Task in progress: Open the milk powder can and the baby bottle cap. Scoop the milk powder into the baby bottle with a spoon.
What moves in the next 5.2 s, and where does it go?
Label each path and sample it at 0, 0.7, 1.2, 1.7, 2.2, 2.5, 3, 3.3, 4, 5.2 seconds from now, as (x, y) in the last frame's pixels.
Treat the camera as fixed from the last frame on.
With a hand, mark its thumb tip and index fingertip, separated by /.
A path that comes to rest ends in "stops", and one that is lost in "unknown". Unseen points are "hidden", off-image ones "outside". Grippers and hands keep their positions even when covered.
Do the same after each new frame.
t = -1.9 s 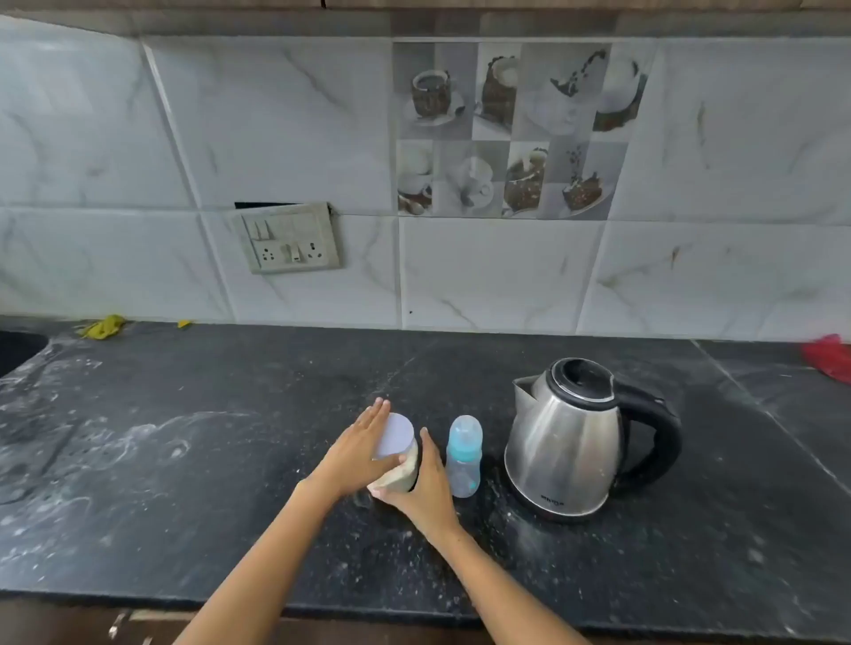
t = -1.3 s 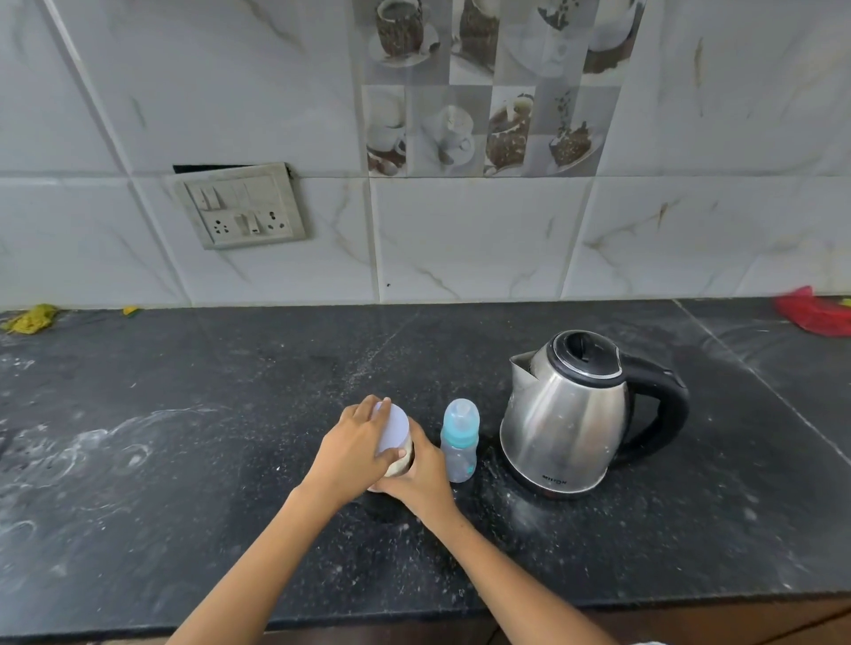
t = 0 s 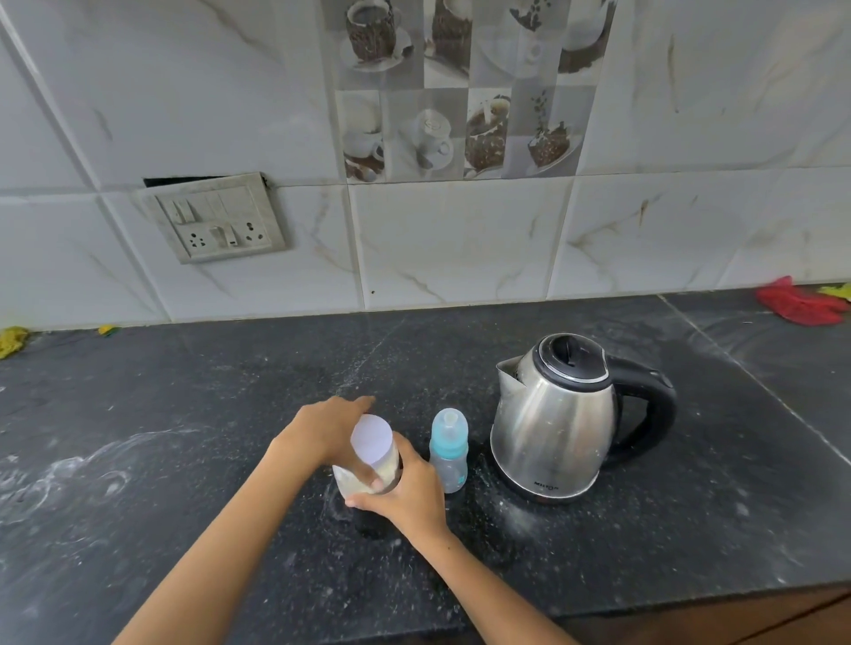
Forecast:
clear milk powder jar: (370, 473) (369, 458) (362, 462) (362, 462) (362, 462) (362, 462) (362, 462) (362, 462) (362, 462) (393, 470)
round lavender jar lid: (370, 438) (329, 463) (326, 570) stops
clear printed baby bottle: (449, 471) (449, 471) (449, 471) (446, 471) (451, 481) (450, 474) (449, 460) (451, 457) (449, 469) (435, 482)
blue bottle cap with clear dome: (449, 432) (449, 432) (449, 432) (447, 435) (452, 425) (453, 416) (432, 420) (427, 457) (443, 562) (443, 562)
small mint green measuring spoon: hidden (369, 458) (369, 458) (369, 458) (369, 458) (369, 458) (369, 458) (369, 458) (369, 458) (400, 461)
left hand: (368, 488)/(384, 402) (367, 490)/(325, 433) (355, 607)/(319, 538) (448, 470)/(419, 404) (462, 452)/(453, 405) (471, 439)/(448, 396) (458, 438)/(419, 406) (447, 480)/(418, 439) (426, 531)/(386, 486) (412, 499)/(381, 435)
right hand: (346, 499)/(379, 439) (346, 503)/(395, 434) (412, 505)/(411, 483) (437, 480)/(462, 438) (436, 467)/(449, 439) (436, 474)/(458, 444) (424, 471)/(461, 453) (427, 485)/(460, 455) (444, 465)/(447, 455) (427, 452)/(409, 455)

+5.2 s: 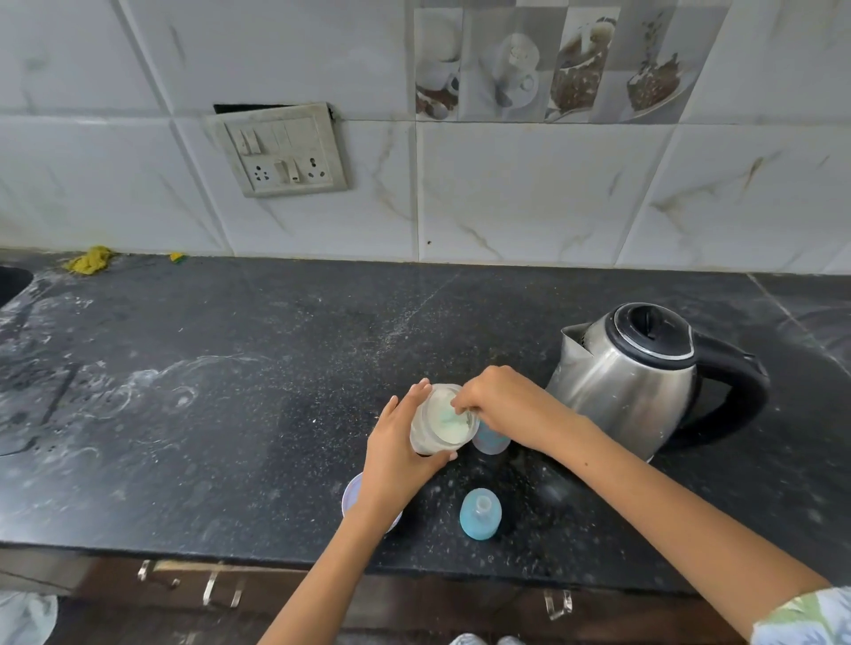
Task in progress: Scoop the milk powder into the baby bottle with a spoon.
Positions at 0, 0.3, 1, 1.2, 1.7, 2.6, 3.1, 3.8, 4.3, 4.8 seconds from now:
clear milk powder jar: (441, 422) (442, 423) (433, 415) (432, 414) (419, 410) stops
clear printed baby bottle: (491, 440) (491, 440) (491, 440) (491, 440) (491, 440) (500, 419) (504, 418) (511, 429) stops
small mint green measuring spoon: (451, 414) (455, 410) (466, 403) (464, 403) (451, 391) (531, 394) (531, 403) (525, 404) (530, 401) (539, 384)
left hand: (458, 452)/(432, 386) (462, 455)/(437, 388) (452, 443)/(420, 381) (453, 442)/(421, 380) (438, 432)/(407, 380) (516, 435)/(492, 397) (509, 432)/(493, 389) (522, 441)/(511, 397) stops
right hand: (477, 409)/(458, 410) (478, 430)/(459, 435) (487, 406)/(484, 401) (485, 406)/(481, 400) (473, 396)/(475, 392) (555, 411)/(560, 405) (556, 414)/(561, 407) (567, 429)/(548, 415) (567, 408)/(555, 397) (581, 393)/(570, 383)

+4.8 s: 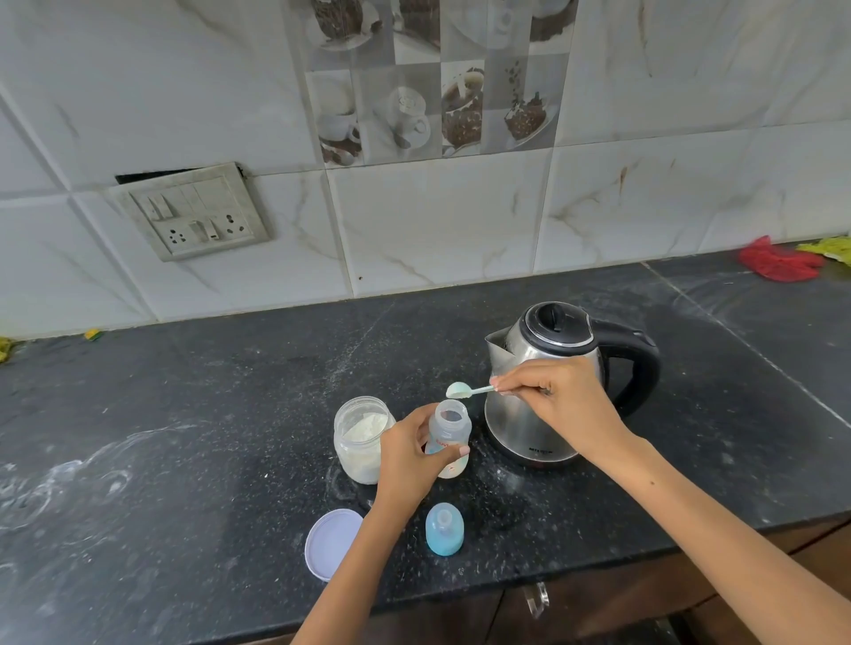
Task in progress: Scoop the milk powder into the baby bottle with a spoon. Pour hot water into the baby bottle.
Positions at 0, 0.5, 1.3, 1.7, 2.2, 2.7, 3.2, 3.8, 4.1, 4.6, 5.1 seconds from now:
clear printed baby bottle: (449, 438) (452, 434) (457, 436) (451, 435) (439, 457) (439, 457) (451, 450) (475, 433) (492, 430) (498, 407) (481, 416)
small mint green measuring spoon: (471, 391) (468, 410) (464, 411) (460, 401) (436, 388) (376, 419) (370, 424) stops
steel electric kettle with black handle: (551, 376) (551, 376) (551, 376) (551, 376) (551, 376) (551, 376) (551, 376) (565, 381) (571, 382) (600, 394) (597, 400)
left hand: (466, 450)/(447, 408) (467, 449)/(452, 405) (469, 450)/(451, 408) (467, 451)/(442, 413) (435, 465)/(412, 438) (417, 484)/(403, 461) (462, 462)/(414, 418) (464, 448)/(437, 420) (474, 443)/(441, 418) (479, 436)/(451, 403) (468, 448)/(445, 410)
right hand: (507, 391)/(496, 384) (508, 409)/(492, 405) (498, 415)/(480, 417) (482, 395)/(474, 390) (453, 393)/(452, 384) (381, 408)/(392, 398) (529, 413)/(529, 405) (598, 354)/(605, 330) (598, 362)/(599, 333) (592, 363)/(589, 322) (568, 366)/(560, 327)

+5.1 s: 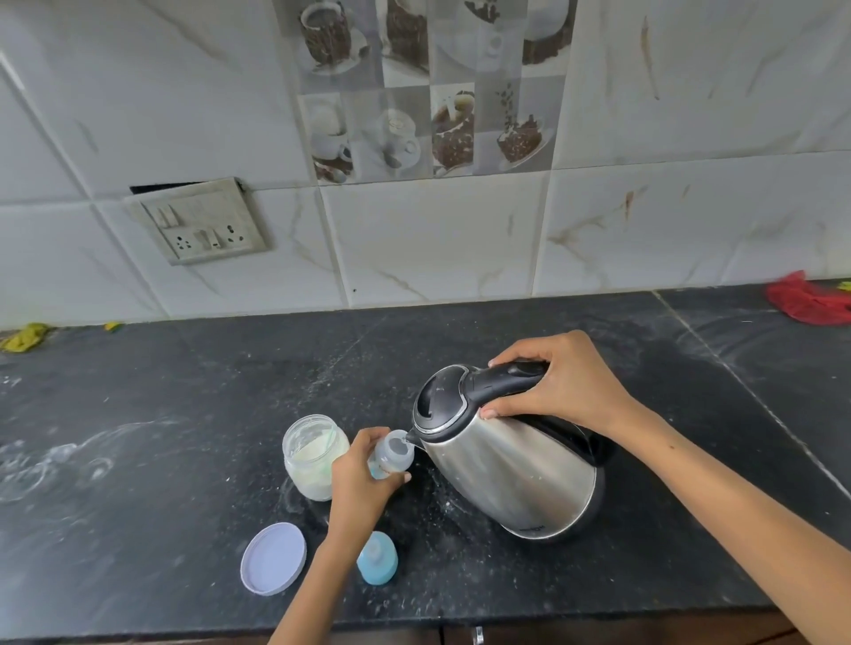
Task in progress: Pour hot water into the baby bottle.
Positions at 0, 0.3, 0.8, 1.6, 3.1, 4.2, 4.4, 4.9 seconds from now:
clear printed baby bottle: (391, 456) (384, 459) (376, 456) (374, 458) (375, 463) (400, 446) (393, 452) (303, 501)
steel electric kettle with black handle: (507, 453) (498, 451) (493, 451) (491, 453) (491, 454) (490, 421) stops
left hand: (409, 478)/(389, 438) (406, 481)/(386, 440) (399, 478)/(381, 436) (401, 479)/(381, 438) (398, 480)/(379, 440) (413, 463)/(387, 425) (408, 469)/(383, 429) (353, 504)/(322, 459)
right hand: (484, 414)/(487, 371) (471, 412)/(475, 370) (463, 411)/(468, 371) (453, 412)/(461, 373) (449, 414)/(457, 374) (525, 397)/(542, 370) (524, 395)/(542, 363) (383, 493)/(389, 471)

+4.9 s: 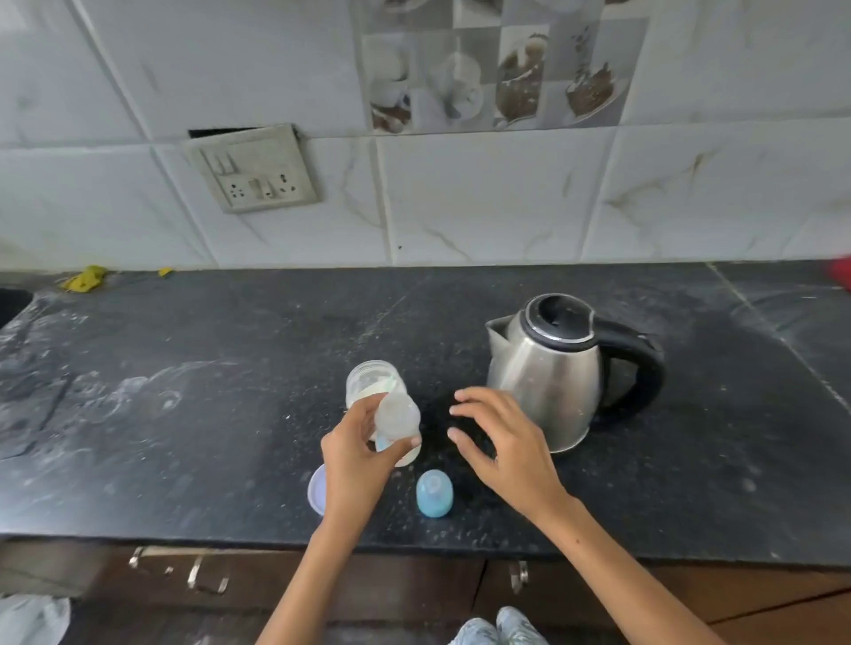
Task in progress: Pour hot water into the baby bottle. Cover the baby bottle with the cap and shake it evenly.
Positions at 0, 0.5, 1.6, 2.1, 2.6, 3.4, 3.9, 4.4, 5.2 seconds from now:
clear printed baby bottle: (398, 427) (395, 459) (417, 474) (416, 446) (416, 434) (426, 425) (425, 430) stops
blue bottle cap with clear dome: (433, 493) (454, 474) (419, 442) (434, 402) (430, 385) (455, 373) (452, 386) (455, 393) (458, 391)
left hand: (418, 443)/(389, 401) (415, 477)/(391, 432) (441, 474)/(424, 433) (443, 456)/(423, 415) (452, 435)/(429, 392) (462, 433)/(438, 390) (467, 439)/(442, 393) stops
right hand: (449, 435)/(453, 415) (433, 491)/(445, 445) (413, 460)/(399, 421) (420, 437)/(430, 378) (416, 423)/(425, 359) (443, 412)/(439, 356) (411, 409)/(452, 375) (422, 425)/(440, 373) (454, 432)/(438, 377)

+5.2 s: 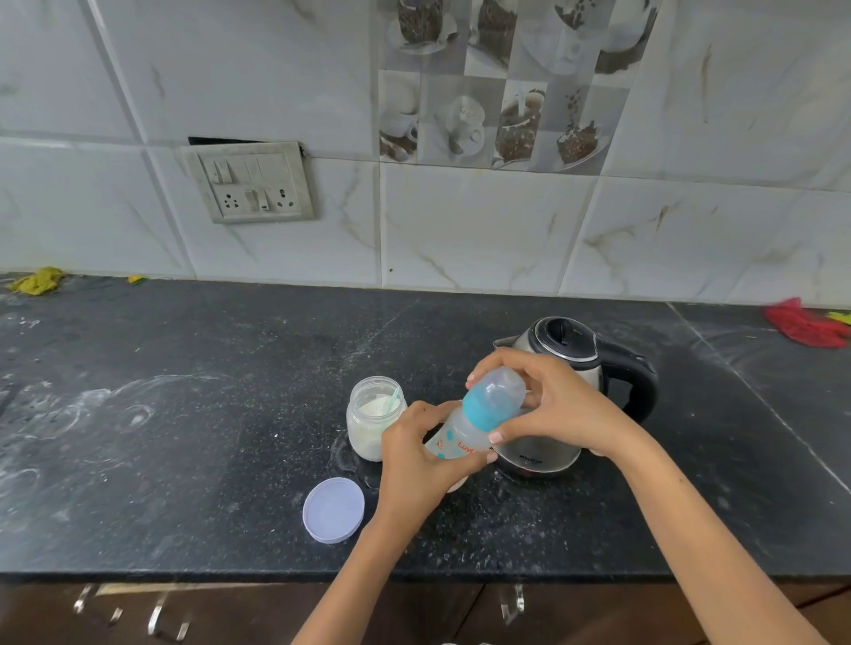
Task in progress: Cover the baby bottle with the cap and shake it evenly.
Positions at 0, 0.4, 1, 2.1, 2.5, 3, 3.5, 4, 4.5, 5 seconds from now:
clear printed baby bottle: (456, 442) (459, 443) (453, 438) (469, 422) (468, 419) (499, 411) (492, 457) (519, 444) (530, 444) (518, 444)
blue bottle cap with clear dome: (495, 398) (489, 398) (480, 398) (462, 348) (454, 343) (540, 354) (540, 396) (589, 414) (598, 420) (581, 418)
left hand: (496, 451)/(471, 402) (499, 448)/(475, 400) (495, 440)/(474, 395) (469, 389)/(475, 370) (470, 372)/(466, 349) (461, 444)/(454, 406) (458, 534)/(453, 487) stops
right hand: (487, 440)/(471, 385) (454, 425)/(483, 392) (475, 444)/(466, 383) (461, 422)/(472, 377) (452, 414)/(469, 375) (512, 402)/(536, 338) (521, 434)/(545, 374) (528, 453)/(563, 399) (545, 453)/(580, 412) (532, 450)/(566, 404)

